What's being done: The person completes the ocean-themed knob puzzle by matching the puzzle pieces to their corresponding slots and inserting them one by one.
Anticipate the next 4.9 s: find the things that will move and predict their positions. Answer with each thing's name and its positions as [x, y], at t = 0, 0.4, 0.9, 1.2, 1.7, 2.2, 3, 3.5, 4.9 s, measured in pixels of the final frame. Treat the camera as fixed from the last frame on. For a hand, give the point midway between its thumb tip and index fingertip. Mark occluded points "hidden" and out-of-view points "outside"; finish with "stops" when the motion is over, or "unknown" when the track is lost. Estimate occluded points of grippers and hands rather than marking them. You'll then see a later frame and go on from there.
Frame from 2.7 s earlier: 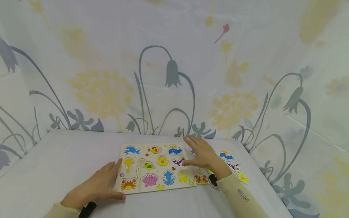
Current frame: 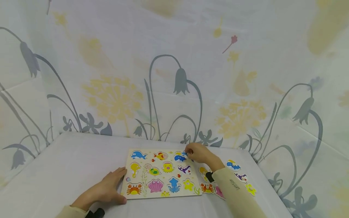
light blue dolphin puzzle piece: [187, 154] [174, 153] [157, 152] [149, 153] [138, 154] stops
right hand: [188, 154] [175, 152] [160, 153] [152, 153] [143, 153] [139, 153] [139, 153] [153, 152] [206, 157]

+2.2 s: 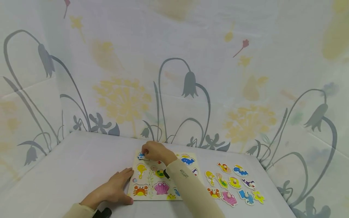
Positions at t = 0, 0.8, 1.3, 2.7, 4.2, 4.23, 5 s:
right hand: [146, 155] [146, 154] [159, 153] [213, 161] [224, 167] [224, 167] [221, 165]

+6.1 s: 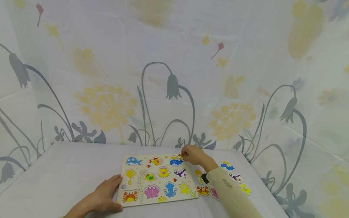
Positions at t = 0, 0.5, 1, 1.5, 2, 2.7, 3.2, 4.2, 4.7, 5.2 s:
red and yellow fish puzzle piece: [183, 156] [170, 156] [161, 157] [155, 160] stops
right hand: [184, 157] [171, 156] [162, 158] [157, 158] [156, 161] [156, 161] [163, 159] [194, 163] [205, 162] [214, 162]

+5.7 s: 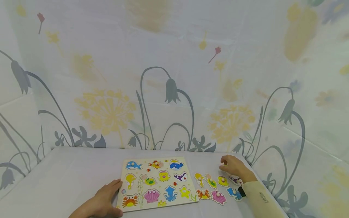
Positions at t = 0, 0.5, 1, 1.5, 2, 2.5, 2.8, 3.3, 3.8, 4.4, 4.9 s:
dark blue whale puzzle piece: hidden [226, 168] [226, 168] [226, 168] [226, 168] [226, 167] [223, 167] [213, 164] [202, 163] [186, 162] [178, 162]
right hand: [221, 165] [225, 168] [227, 168] [228, 168] [228, 168] [227, 167] [224, 167] [214, 164] [203, 163] [188, 162] [180, 161]

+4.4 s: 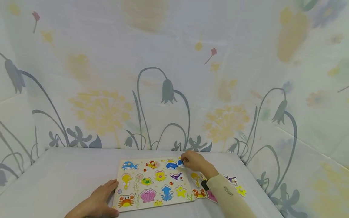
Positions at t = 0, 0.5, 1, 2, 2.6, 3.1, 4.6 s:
dark blue whale puzzle piece: [182, 162] [174, 162] [172, 163] stops
right hand: [184, 161] [177, 161] [173, 162] [173, 164] [173, 164] [179, 162] [196, 176]

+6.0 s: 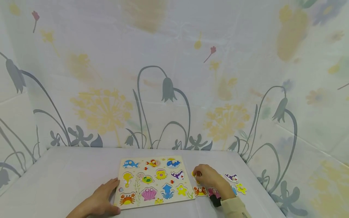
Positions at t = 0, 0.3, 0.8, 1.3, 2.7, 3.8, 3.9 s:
yellow seahorse puzzle piece: [195, 175] [195, 175] [194, 175] [188, 175] [145, 176] [126, 179] [126, 180]
right hand: [196, 176] [196, 176] [194, 174] [188, 174] [146, 175] [127, 177] [127, 178]

